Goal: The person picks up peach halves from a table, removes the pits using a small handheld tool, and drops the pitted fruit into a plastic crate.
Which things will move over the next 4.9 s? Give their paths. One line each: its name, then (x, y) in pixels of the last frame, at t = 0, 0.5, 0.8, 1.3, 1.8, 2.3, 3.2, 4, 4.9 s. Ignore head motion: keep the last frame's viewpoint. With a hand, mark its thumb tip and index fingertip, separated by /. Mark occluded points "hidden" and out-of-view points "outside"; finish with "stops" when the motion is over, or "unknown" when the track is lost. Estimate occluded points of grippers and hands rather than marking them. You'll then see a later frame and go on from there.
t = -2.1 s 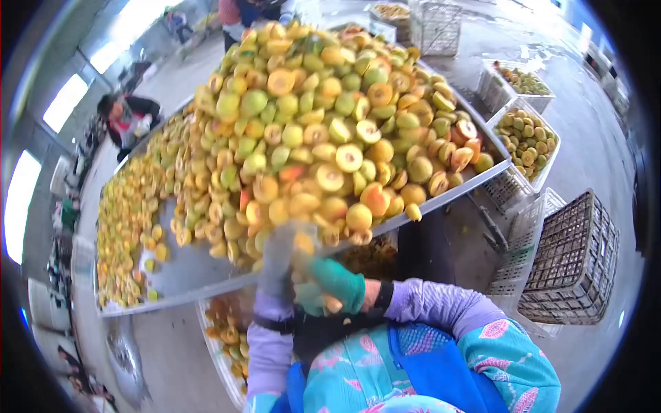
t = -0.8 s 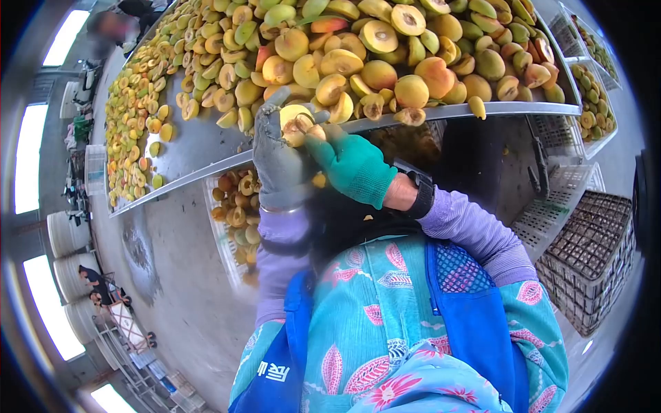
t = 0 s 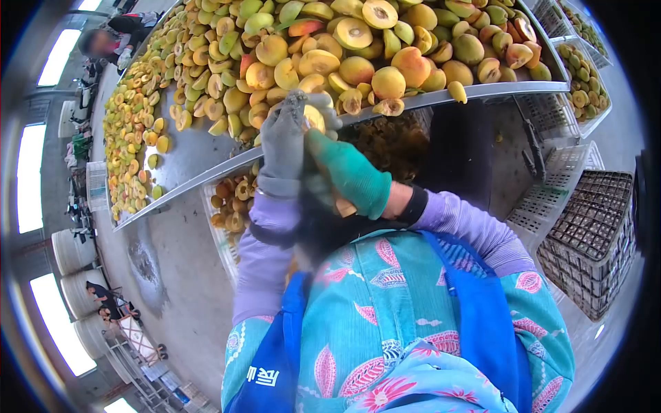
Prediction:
wooden-handled pitting tool: (328, 170) (324, 167) (314, 165) (338, 166) (294, 131) (299, 144) (317, 150) (302, 167) (261, 145)
yellow peach half: (313, 119) (303, 119) (295, 117) hidden hidden hidden hidden hidden hidden
yellow peach half: hidden hidden hidden hidden (266, 131) (278, 126) (305, 127) (275, 119) hidden
left hand: (301, 94)/(324, 102) (293, 94)/(317, 104) (276, 103)/(302, 109) (266, 130)/(258, 125) (260, 121)/(267, 109) (255, 115)/(283, 106) (286, 103)/(304, 107) (248, 108)/(277, 107) (228, 132)/(234, 112)
right hand: (314, 128)/(310, 155) (307, 127)/(305, 162) (297, 130)/(296, 162) (319, 133)/(319, 159) (282, 142)/(300, 138) (288, 155)/(296, 137) (301, 149)/(301, 154) (288, 131)/(285, 167) (250, 155)/(271, 143)

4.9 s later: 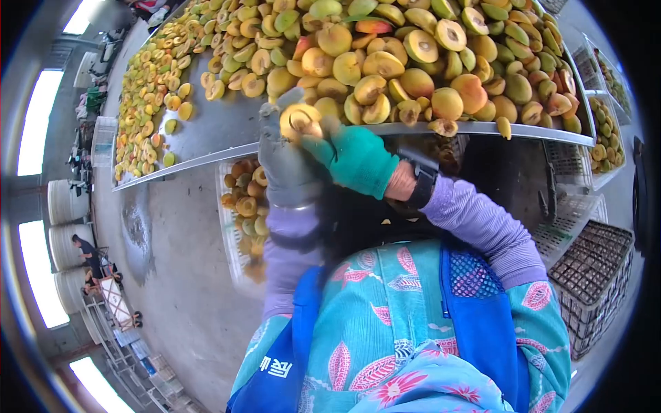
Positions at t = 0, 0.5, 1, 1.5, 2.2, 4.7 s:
wooden-handled pitting tool: (318, 134) (343, 134) (360, 159) (375, 134) (376, 151) (399, 174)
yellow peach half: (299, 122) (328, 122) (353, 118) (346, 126) (366, 137) hidden
left hand: (290, 112)/(298, 92) (293, 107)/(326, 98) (339, 106)/(350, 97) (356, 121)/(356, 103) (347, 107)/(367, 111) (268, 173)/(262, 168)
right hand: (307, 142)/(326, 135) (333, 144)/(343, 131) (350, 136)/(342, 153) (371, 130)/(373, 143) (366, 156)/(367, 151) (390, 140)/(383, 165)

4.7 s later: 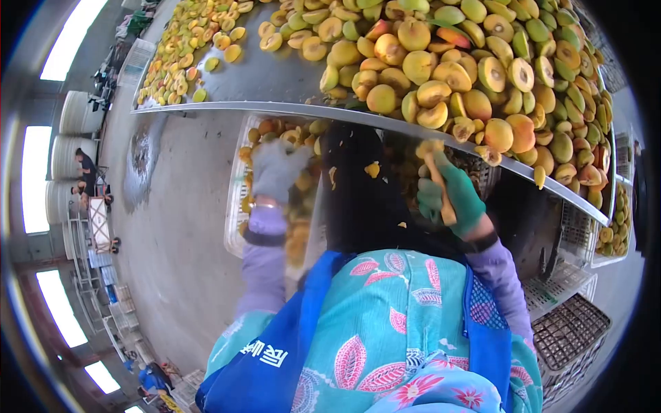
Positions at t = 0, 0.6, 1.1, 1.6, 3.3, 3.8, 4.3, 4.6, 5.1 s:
wooden-handled pitting tool: (438, 184) (399, 105) (413, 136) (423, 141) (437, 171) (445, 186) (443, 130) (397, 111) (405, 119)
yellow-green peach half: hidden (374, 101) (400, 119) (407, 121) (446, 119) hidden hidden hidden hidden
orange peach half: hidden hidden hidden hidden hidden hidden (326, 49) (372, 92) (398, 102)
left hand: (304, 139)/(299, 132) (378, 104)/(385, 77) (424, 131)/(414, 103) (411, 115)/(409, 101) (463, 106)/(464, 110) (325, 120)/(318, 115) (328, 48)/(339, 43) (392, 94)/(384, 69) (377, 68)/(404, 77)
right hand: (440, 149)/(426, 170) (392, 90)/(385, 100) (406, 150)/(417, 142) (412, 148)/(426, 150) (441, 128)/(428, 152) (443, 145)/(430, 168) (434, 121)/(427, 139) (393, 120)/(409, 122) (398, 131)/(416, 131)

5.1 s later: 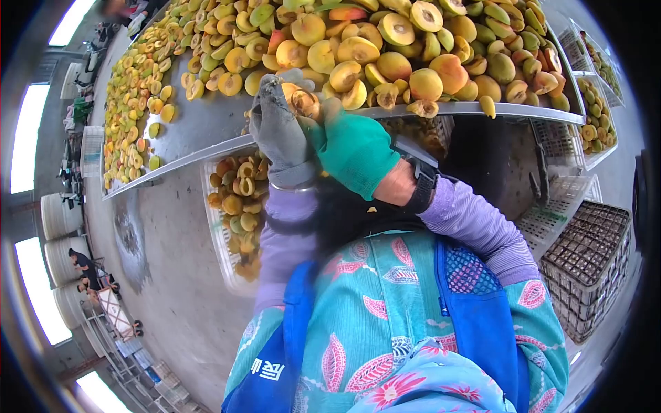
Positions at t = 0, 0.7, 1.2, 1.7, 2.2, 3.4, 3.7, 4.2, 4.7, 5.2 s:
wooden-handled pitting tool: (314, 114) (340, 156) (370, 170) (305, 104) (323, 101) (342, 116) (343, 111) (356, 149) (324, 185) (365, 148)
orange peach half: (299, 101) (324, 98) hidden hidden hidden hidden hidden hidden hidden hidden
yellow peach half: hidden hidden hidden (276, 102) (317, 89) (336, 94) (337, 93) (345, 94) (293, 133) hidden
left hand: (265, 81)/(295, 76) (317, 73)/(335, 85) (246, 147)/(245, 149) (268, 106)/(267, 91) (314, 87)/(317, 74) (315, 66)/(323, 68) (313, 70)/(321, 77) (346, 78)/(343, 84) (257, 116)/(282, 113) (284, 91)/(272, 87)
right hand: (311, 128)/(330, 119) (315, 114)/(315, 139) (346, 135)/(342, 164) (303, 114)/(321, 115) (319, 110)/(340, 111) (335, 118)/(346, 118) (336, 116)/(349, 121) (337, 101)/(323, 130) (300, 162)/(310, 187) (345, 119)/(349, 140)

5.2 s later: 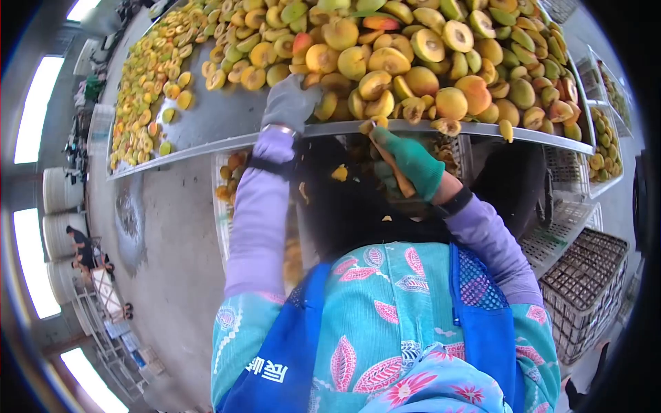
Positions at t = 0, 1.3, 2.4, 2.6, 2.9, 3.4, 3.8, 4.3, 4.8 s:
wooden-handled pitting tool: (390, 160) (355, 136) (388, 173) (375, 168) (359, 93) (357, 122) (370, 172) (348, 185) (365, 163)
yellow peach half: (311, 83) (349, 120) hidden hidden hidden hidden hidden hidden hidden
yellow-orange peach half: hidden hidden hidden hidden (316, 74) (345, 113) (355, 121) (336, 135) hidden
left hand: (312, 92)/(299, 86) (330, 100)/(349, 99) (276, 165)/(274, 161) (304, 82)/(286, 75) (324, 73)/(312, 64) (344, 102)/(343, 93) (334, 101)/(345, 99) (312, 117)/(336, 118) (227, 159)/(215, 161)
right hand: (374, 129)/(375, 150) (350, 141)/(360, 142) (374, 138)/(367, 165) (364, 131)/(359, 160) (352, 104)/(361, 112) (350, 133)/(368, 133) (355, 138)/(355, 162) (339, 148)/(333, 178) (365, 130)/(356, 155)

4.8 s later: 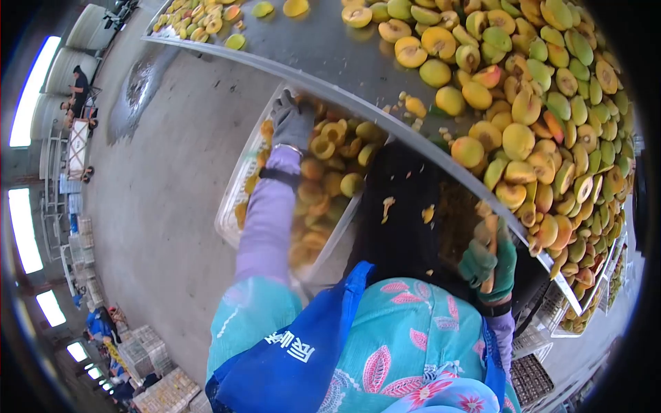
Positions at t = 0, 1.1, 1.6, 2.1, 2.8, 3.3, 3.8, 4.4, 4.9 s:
wooden-handled pitting tool: (490, 248) (499, 200) (498, 222) (514, 232) (485, 229) (492, 238) (494, 246) (478, 238) (480, 235)
yellow peach half: hidden hidden hidden (383, 40) (492, 217) (494, 228) (508, 235) (490, 225) (496, 225)
left hand: (312, 104)/(293, 96) outside (452, 71)/(453, 64) (381, 56)/(374, 35) (497, 223)/(503, 193) (504, 229)/(504, 208) (514, 217)/(511, 211) (493, 199)/(496, 202) (503, 199)/(497, 202)
right hand: (507, 220)/(490, 237) (503, 179)/(490, 200) (511, 195)/(492, 210) (518, 230)/(500, 229) (482, 244)/(478, 231) (493, 247)/(483, 241) (493, 252)/(487, 244) (474, 241)/(470, 227) (481, 238)/(472, 234)

